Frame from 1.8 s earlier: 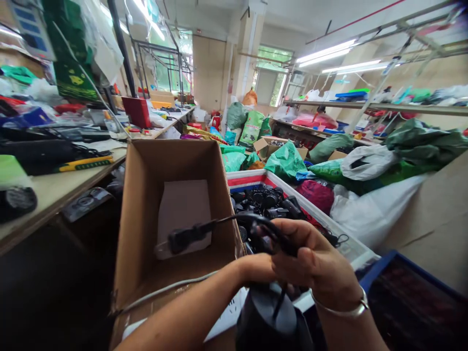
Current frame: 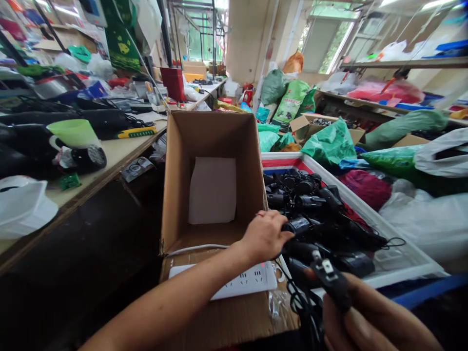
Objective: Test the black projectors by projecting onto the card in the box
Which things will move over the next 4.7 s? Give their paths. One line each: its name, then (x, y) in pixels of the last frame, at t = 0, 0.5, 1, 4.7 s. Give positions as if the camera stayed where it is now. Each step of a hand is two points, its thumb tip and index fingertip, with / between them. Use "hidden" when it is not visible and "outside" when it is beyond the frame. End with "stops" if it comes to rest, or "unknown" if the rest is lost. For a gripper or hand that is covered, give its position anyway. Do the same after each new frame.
black projector with cord: (282, 237) (256, 248) (230, 263) (262, 271)
left hand: (290, 237)/(288, 226) (266, 237)/(265, 226) (212, 257)/(210, 239) (235, 287)/(231, 266)

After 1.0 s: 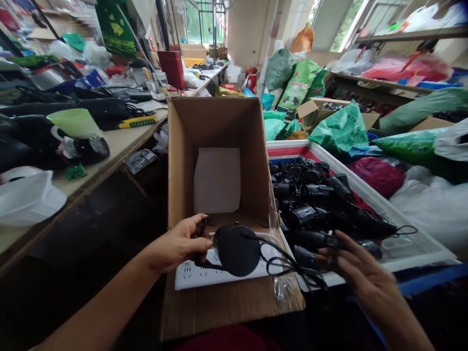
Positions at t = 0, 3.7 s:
black projector with cord: (236, 250) (268, 257)
left hand: (218, 244)/(216, 226) (241, 272)/(237, 252)
right hand: (334, 255)/(334, 235) (286, 293)/(280, 244)

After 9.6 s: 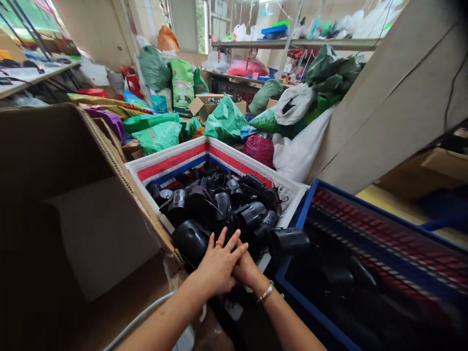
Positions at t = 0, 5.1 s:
left hand: (233, 284)/(248, 248) (238, 239)/(236, 247)

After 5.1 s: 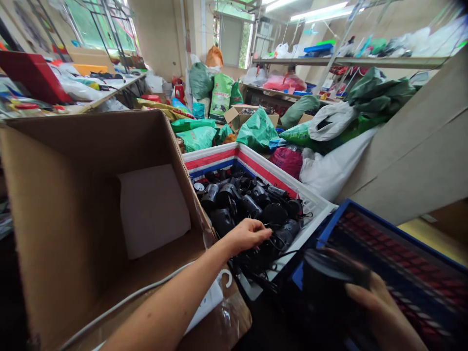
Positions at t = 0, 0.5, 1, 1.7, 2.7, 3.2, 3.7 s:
black projector with cord: (333, 291) (329, 297) (324, 308) (173, 333) (144, 326) (125, 302) (76, 318)
left hand: (268, 229)/(266, 236) (256, 240)/(257, 215) (225, 276)/(227, 282) outside/(168, 283) outside unknown

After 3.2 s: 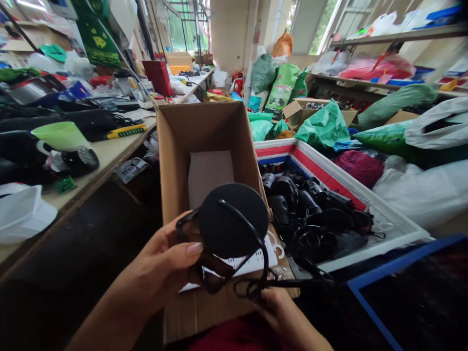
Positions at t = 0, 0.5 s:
black projector with cord: (233, 224) (208, 222)
left hand: (206, 247)/(214, 235) (185, 244)/(191, 228)
right hand: (257, 303)/(256, 311) (273, 238)/(266, 243)

